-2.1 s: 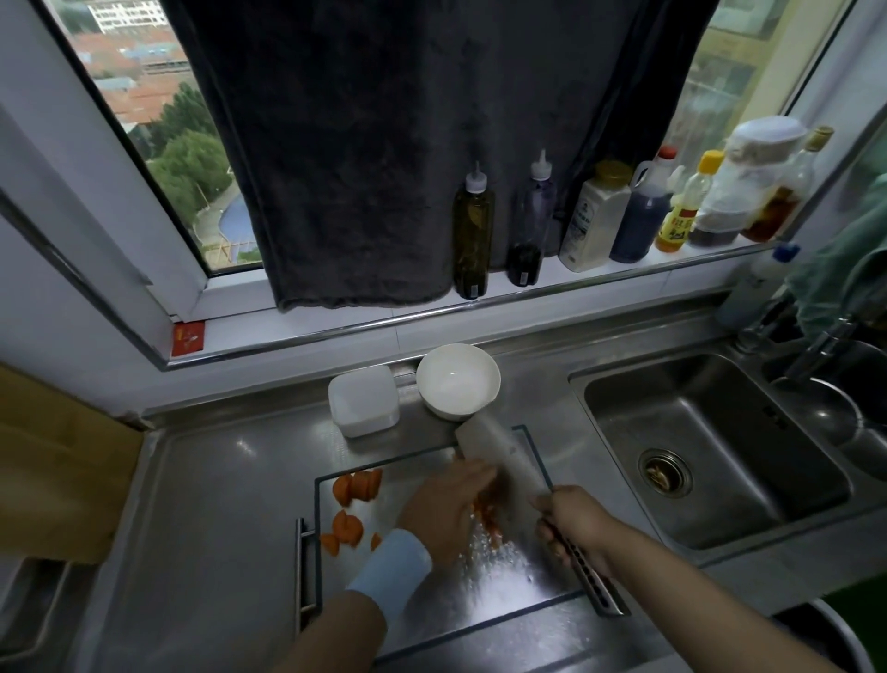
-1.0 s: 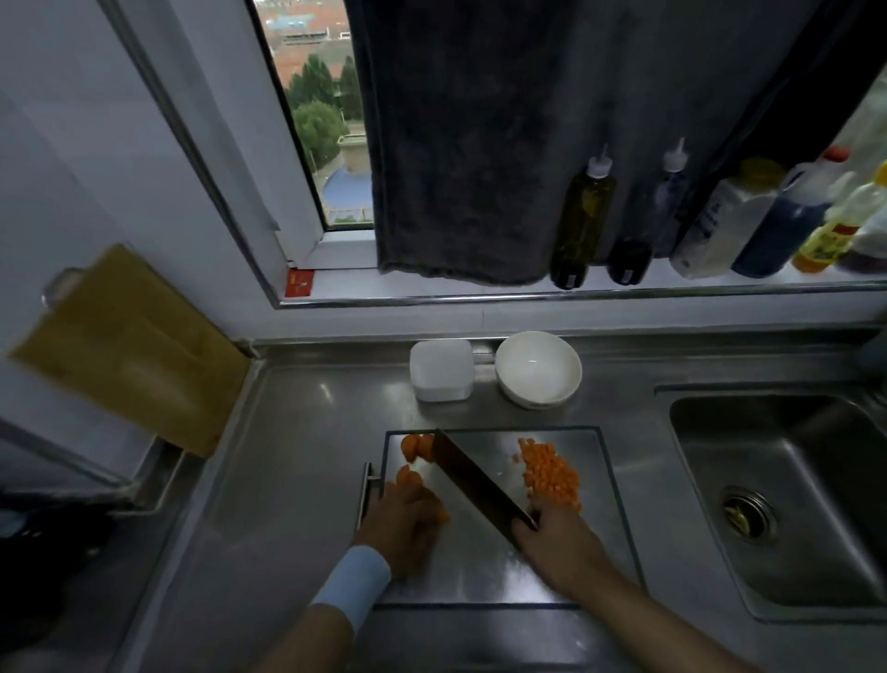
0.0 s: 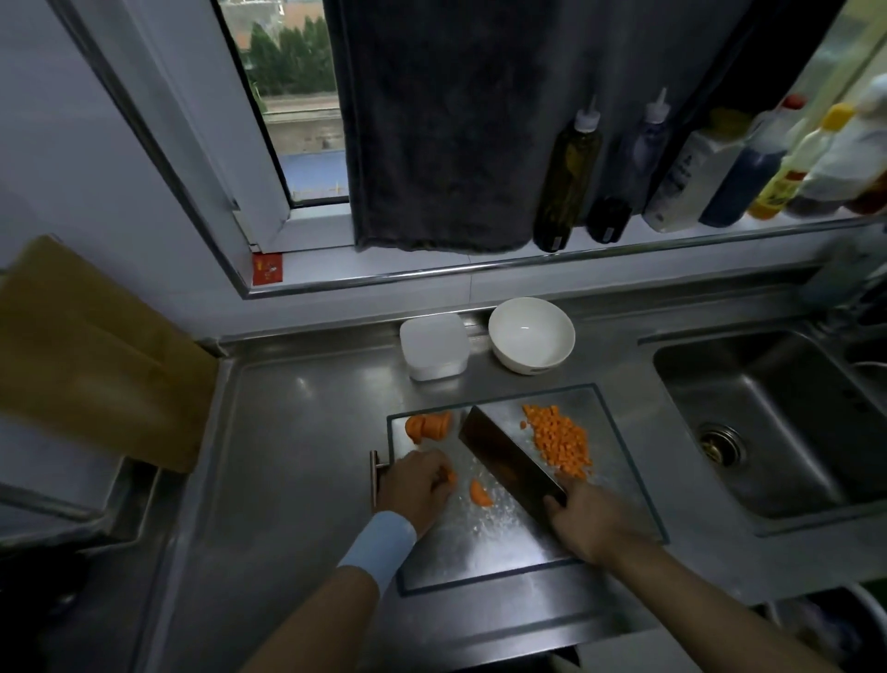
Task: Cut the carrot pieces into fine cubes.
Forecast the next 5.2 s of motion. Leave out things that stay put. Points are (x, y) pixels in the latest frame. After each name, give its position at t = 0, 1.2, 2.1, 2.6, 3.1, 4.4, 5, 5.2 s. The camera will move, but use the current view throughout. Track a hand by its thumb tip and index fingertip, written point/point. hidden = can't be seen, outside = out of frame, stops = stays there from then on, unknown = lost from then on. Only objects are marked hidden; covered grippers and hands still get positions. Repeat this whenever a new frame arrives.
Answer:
steel cleaver: (520, 472) (519, 472) (514, 481) (510, 488) (508, 500) (507, 491) (498, 486) (502, 486)
half-moon carrot slice: (480, 494) (480, 494) (494, 498) (497, 494) (493, 495) (501, 501) (495, 497) (495, 496)
left hand: (452, 480)/(452, 475) (460, 495)/(470, 491) (496, 506)/(499, 506) (498, 508)/(501, 504) (490, 519)/(498, 498) (499, 506)/(503, 503) stops
right hand: (546, 493)/(548, 486) (549, 492)/(556, 503) (543, 500)/(548, 512) (545, 512)/(547, 509) (547, 525)/(537, 521) (558, 525)/(543, 516) (533, 515)/(529, 516) (538, 514)/(536, 517)

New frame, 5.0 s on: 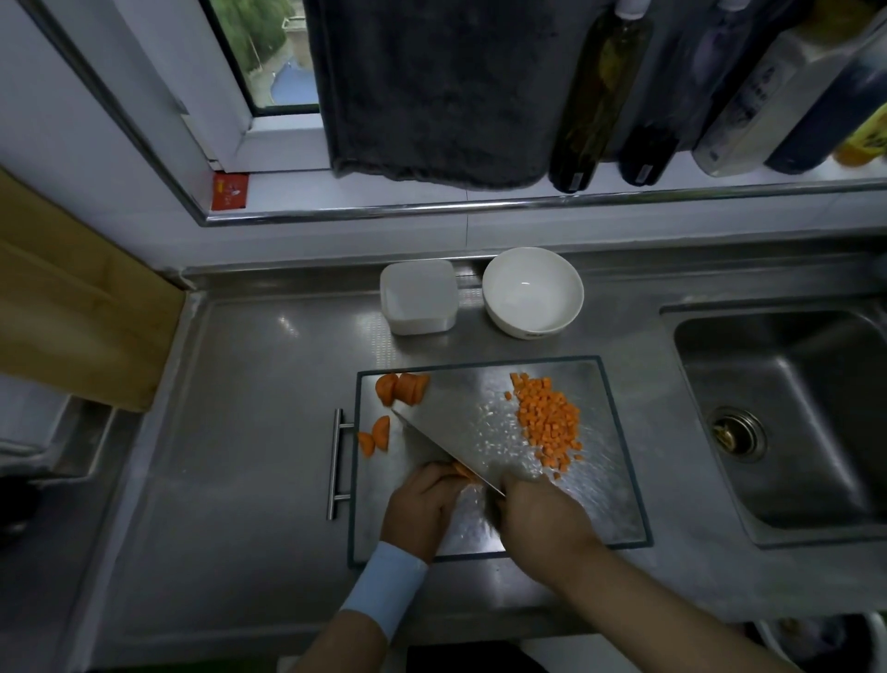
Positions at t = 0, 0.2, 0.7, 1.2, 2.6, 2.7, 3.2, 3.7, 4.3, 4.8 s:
steel cleaver: (464, 466) (468, 467) (471, 475) (469, 472) (497, 445) (501, 449) (505, 451) (494, 451) (484, 459) (483, 463)
left hand: (465, 490)/(470, 483) (463, 489)/(468, 484) (460, 487)/(466, 482) (462, 488)/(467, 485) (465, 474)/(473, 458) (464, 471)/(470, 460) (469, 473)/(468, 468) (471, 474)/(474, 468) (476, 481)/(476, 476) (470, 484)/(473, 480)
right hand: (499, 504)/(495, 503) (504, 504)/(502, 507) (530, 528)/(517, 522) (516, 521)/(508, 509) (529, 480)/(534, 486) (527, 482)/(536, 489) (527, 485)/(533, 495) (512, 484)/(518, 498) (509, 489)/(523, 510) (516, 498)/(518, 507)

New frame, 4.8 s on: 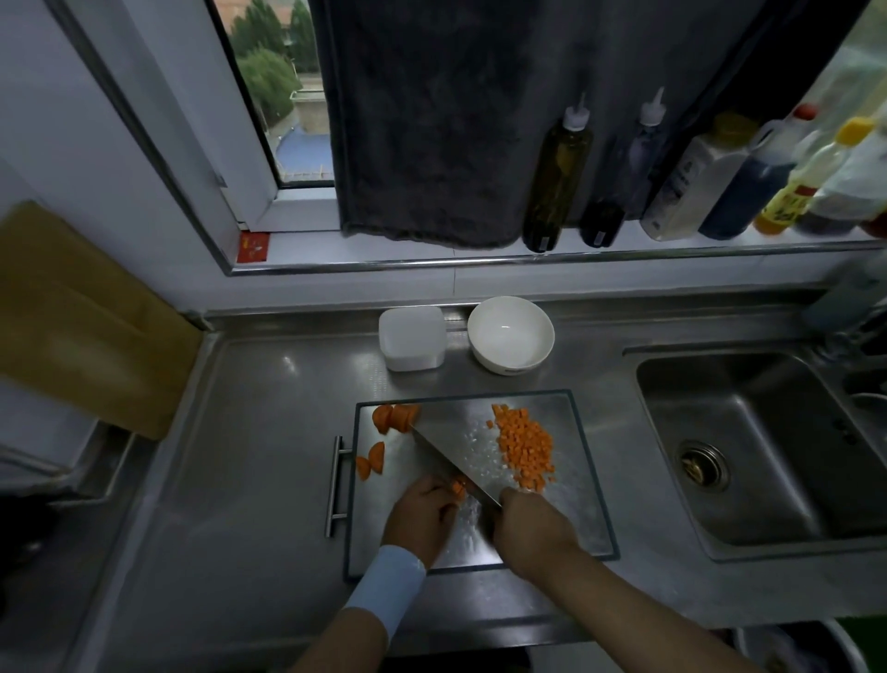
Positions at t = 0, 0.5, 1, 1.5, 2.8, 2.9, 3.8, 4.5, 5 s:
steel cleaver: (467, 480) (456, 492) (455, 480) (451, 490) (460, 500) (464, 501) (447, 483) stops
right hand: (496, 511)/(497, 519) (510, 527)/(499, 520) (485, 518)/(487, 518) (503, 533)/(492, 525) (510, 539)/(502, 540) (512, 540)/(506, 540) (482, 517)/(479, 520) (469, 521)/(469, 517) (478, 518)/(475, 520)

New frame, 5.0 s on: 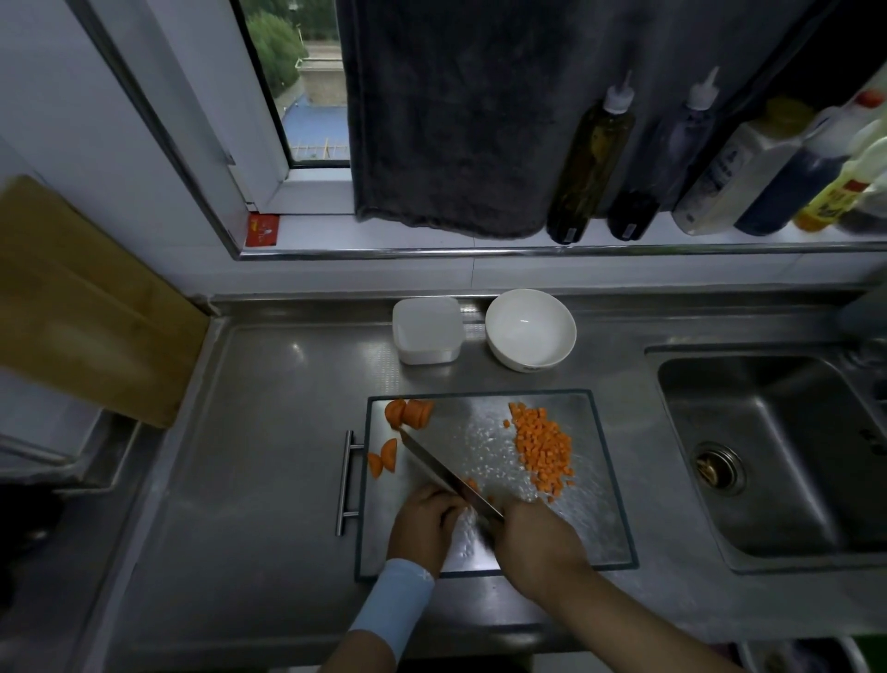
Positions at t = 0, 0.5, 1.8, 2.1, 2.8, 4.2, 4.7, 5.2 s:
steel cleaver: (462, 487) (473, 504) (518, 462) (534, 477) (570, 486) (455, 459) (455, 465) (458, 467)
small carrot wedge: (376, 465) (376, 465) (376, 465) (376, 465) (376, 465) (408, 469) (425, 492) (451, 474)
left hand: (459, 502)/(464, 503) (456, 504)/(460, 510) (424, 452)/(445, 438) (467, 446)/(493, 446) (503, 463)/(537, 459) (401, 471)/(413, 464) (415, 501)/(423, 495) (435, 504)/(445, 491)
right hand: (496, 524)/(492, 526) (515, 543)/(508, 545) (554, 501)/(551, 514) (577, 489)/(574, 480) (605, 485)/(585, 463) (480, 487)/(487, 496) (479, 491)/(488, 504) (482, 492)/(488, 505)

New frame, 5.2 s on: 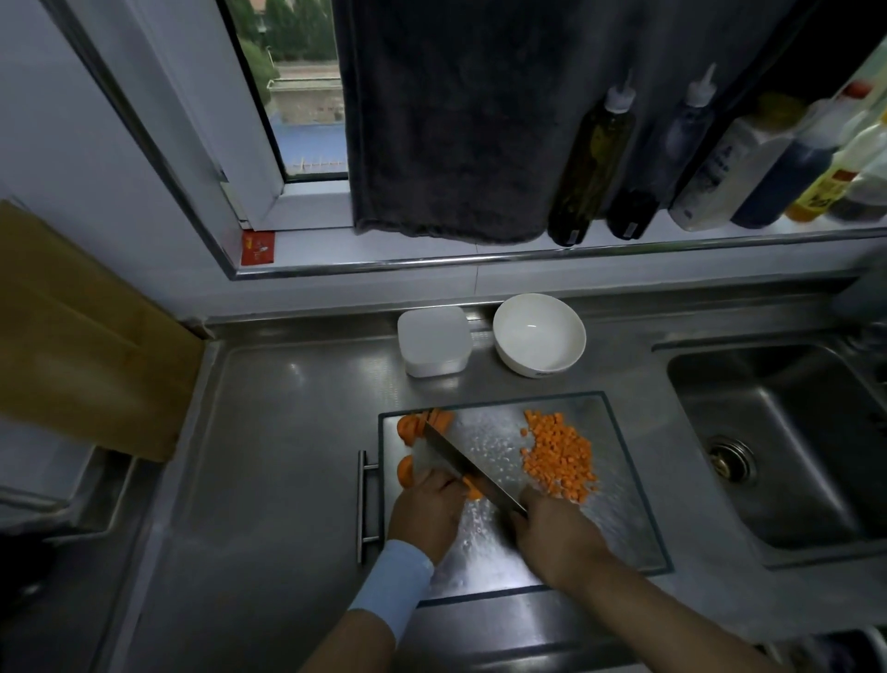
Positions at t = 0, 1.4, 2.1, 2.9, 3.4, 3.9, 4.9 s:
steel cleaver: (484, 482) (475, 484) (503, 491) (493, 503) (473, 482) (502, 509) (485, 499)
small carrot wedge: (473, 488) (470, 495) (474, 495) (471, 495) (472, 497) (472, 498) (472, 510)
left hand: (459, 522)/(469, 507) (466, 486)/(471, 480) (478, 509)/(474, 505) (466, 496)/(477, 490) (480, 496)/(473, 497) (464, 502)/(473, 496) (469, 509)/(474, 501)
right hand: (511, 506)/(519, 519) (504, 515)/(507, 521) (526, 517)/(539, 537) (522, 529)/(531, 531) (505, 516)/(512, 524) (534, 542)/(543, 550) (509, 533)/(522, 543)

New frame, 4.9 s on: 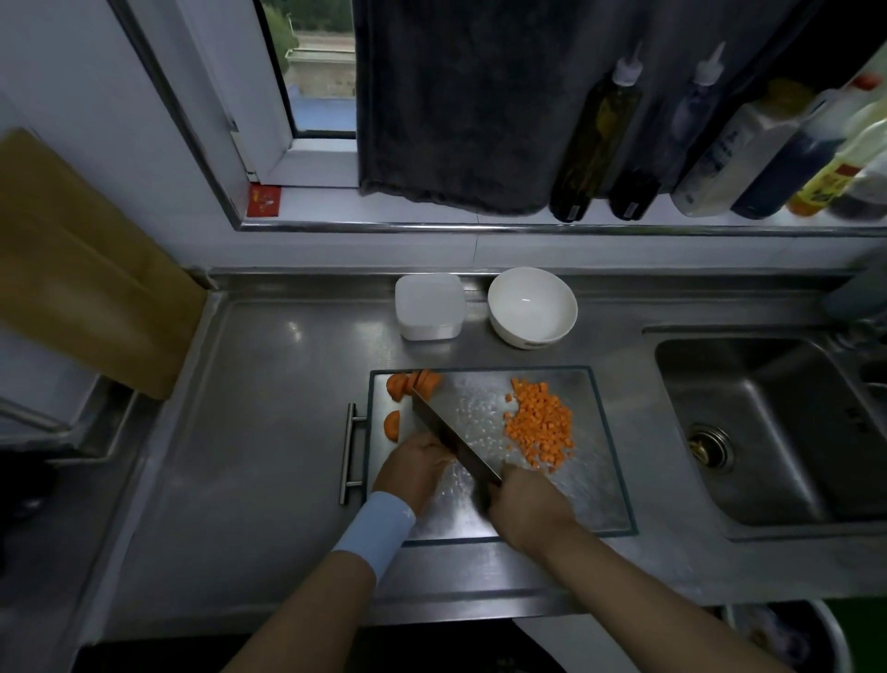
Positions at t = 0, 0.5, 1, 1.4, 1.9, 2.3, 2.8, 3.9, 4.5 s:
steel cleaver: (464, 451) (483, 475) (462, 453) (459, 453) (466, 469) (457, 454) (487, 441) (539, 426) (520, 438)
left hand: (448, 459)/(455, 455) (441, 457)/(443, 470) (442, 462)/(446, 466) (438, 460)/(441, 460) (432, 461)/(437, 470) (434, 455)/(441, 464) (450, 447)/(453, 450) (493, 406)/(515, 398) (499, 411)/(513, 403)
right hand: (484, 482)/(495, 494) (510, 501)/(521, 514) (483, 488)/(496, 496) (477, 483)/(492, 490) (484, 494)/(501, 505) (478, 488)/(487, 501) (514, 472)/(519, 479) (559, 430)/(552, 401) (539, 433)/(522, 403)

